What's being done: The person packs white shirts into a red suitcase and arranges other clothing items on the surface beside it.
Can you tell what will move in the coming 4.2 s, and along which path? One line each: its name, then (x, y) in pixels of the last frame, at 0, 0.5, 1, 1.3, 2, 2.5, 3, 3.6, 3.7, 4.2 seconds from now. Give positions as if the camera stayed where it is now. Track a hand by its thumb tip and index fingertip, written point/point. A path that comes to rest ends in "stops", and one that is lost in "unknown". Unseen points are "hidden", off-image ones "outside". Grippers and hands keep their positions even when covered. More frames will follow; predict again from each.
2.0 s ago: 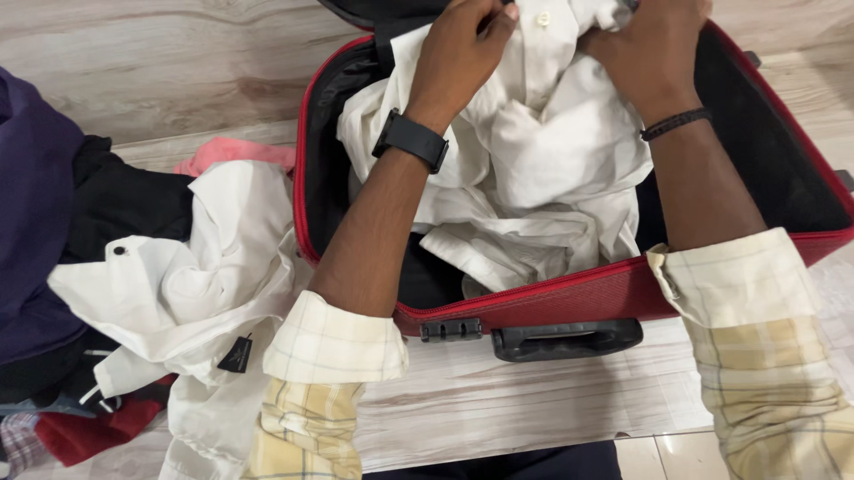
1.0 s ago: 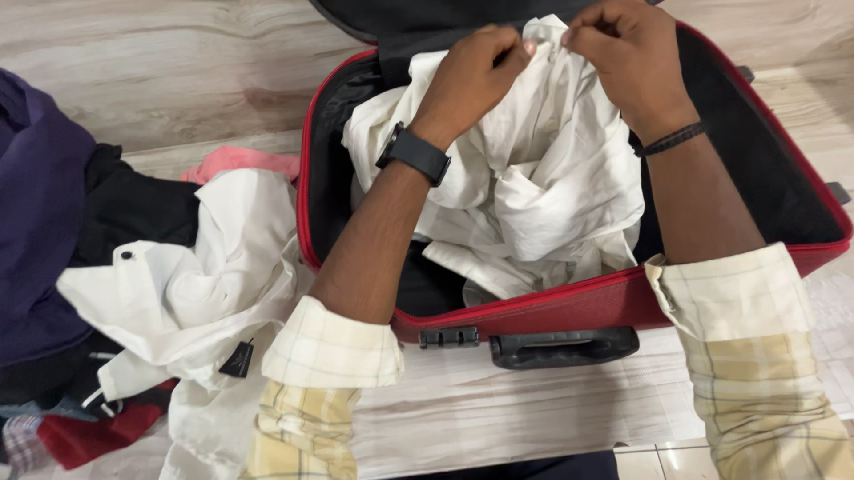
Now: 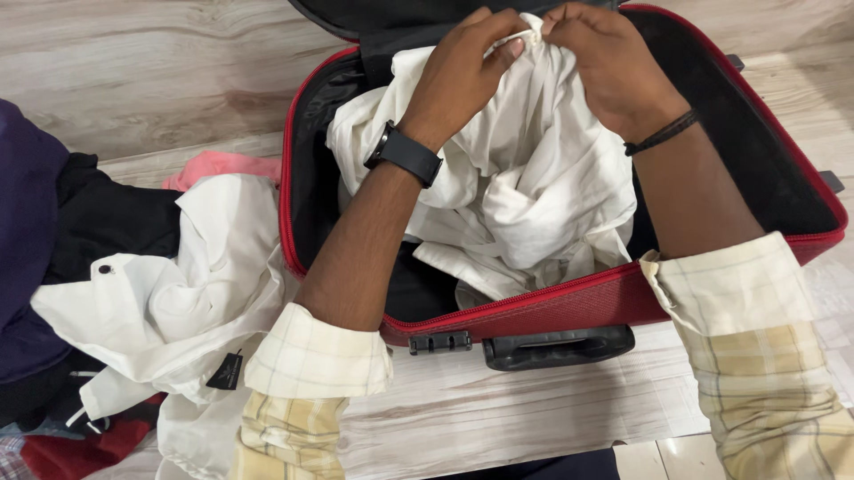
left hand: (520, 45)/(521, 31) (487, 7)/(473, 2) outside/(449, 31) outside/(435, 7) (516, 38)/(491, 59) (512, 47)/(495, 62) (517, 47)/(496, 52) (517, 48)/(499, 60) (517, 49)/(499, 61) (518, 40)/(507, 47)
right hand: (554, 29)/(545, 35) (567, 6)/(579, 25) (492, 88)/(526, 88) (511, 59)/(525, 70) (575, 12)/(569, 19) (525, 47)/(532, 39) (538, 50)/(534, 49) (537, 42)/(530, 41) (537, 41)/(531, 40) (538, 39)/(539, 40)

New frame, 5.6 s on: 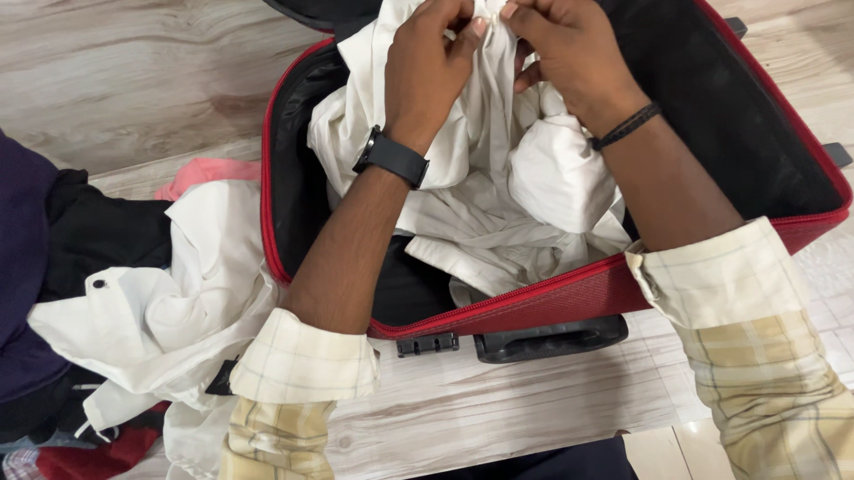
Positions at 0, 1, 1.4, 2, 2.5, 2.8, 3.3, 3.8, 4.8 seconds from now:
left hand: (485, 21)/(466, 22) (478, 7)/(460, 16) (519, 88)/(487, 100) (489, 38)/(461, 48) outside outside/(472, 17) (471, 3)/(472, 6) (496, 24)/(487, 32) (500, 27)/(494, 27)
right hand: (511, 9)/(504, 25) outside/(536, 7) outside (503, 23)/outside (498, 40)/(501, 26) outside (516, 13)/(516, 7) (516, 14)/(511, 22) (521, 18)/(512, 9)

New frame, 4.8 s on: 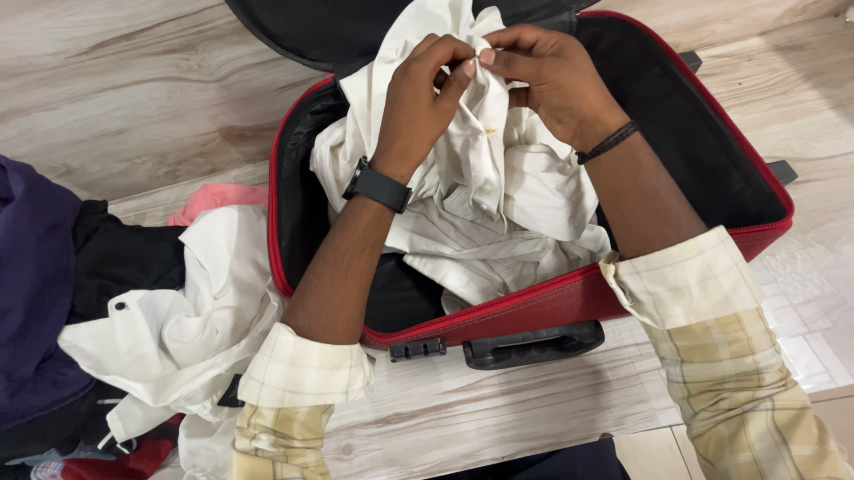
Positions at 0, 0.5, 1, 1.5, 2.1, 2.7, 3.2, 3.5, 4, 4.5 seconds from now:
left hand: (474, 63)/(470, 62) (483, 63)/(471, 62) (462, 73)/(462, 66) (478, 67)/(470, 52) (440, 31)/(434, 27) (396, 13)/(391, 10) (441, 35)/(412, 11) (477, 66)/(453, 84) (467, 61)/(444, 66) (457, 60)/(433, 47)
right hand: (492, 55)/(485, 47) (496, 43)/(487, 45) (491, 43)/(490, 69) (494, 44)/(488, 58) (552, 5)/(542, 15) (456, 92)/(483, 37) (479, 60)/(489, 45) (481, 59)/(489, 33) (485, 54)/(497, 43) (487, 52)/(499, 54)

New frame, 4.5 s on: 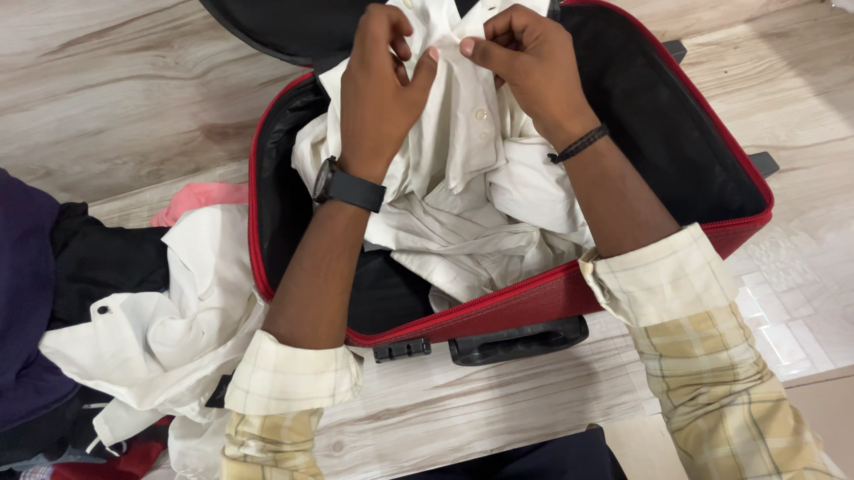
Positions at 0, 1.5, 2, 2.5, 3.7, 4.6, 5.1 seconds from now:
left hand: (436, 54)/(411, 40) (446, 78)/(450, 62) (435, 75)/(442, 55) (449, 70)/(444, 60) (444, 51)/(438, 60) (456, 56)/(445, 62) (462, 71)/(442, 63)
right hand: (466, 44)/(479, 46) (476, 59)/(462, 38) (470, 56)/(470, 56) (469, 61)/(468, 60) (477, 49)/(481, 37) (482, 36)/(489, 40) (484, 42)/(482, 58)

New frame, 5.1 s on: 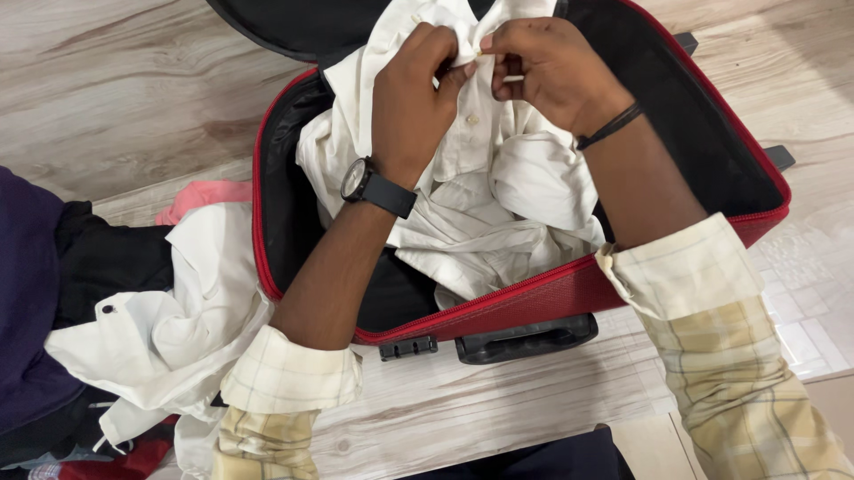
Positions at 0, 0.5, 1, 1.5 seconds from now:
left hand: (471, 66)/(451, 59) (466, 48)/(445, 29) (471, 56)/(462, 52) (471, 46)/(471, 63)
right hand: (494, 37)/(492, 54) (489, 33)/(489, 49) (481, 32)/(478, 42) (484, 30)/(480, 44)

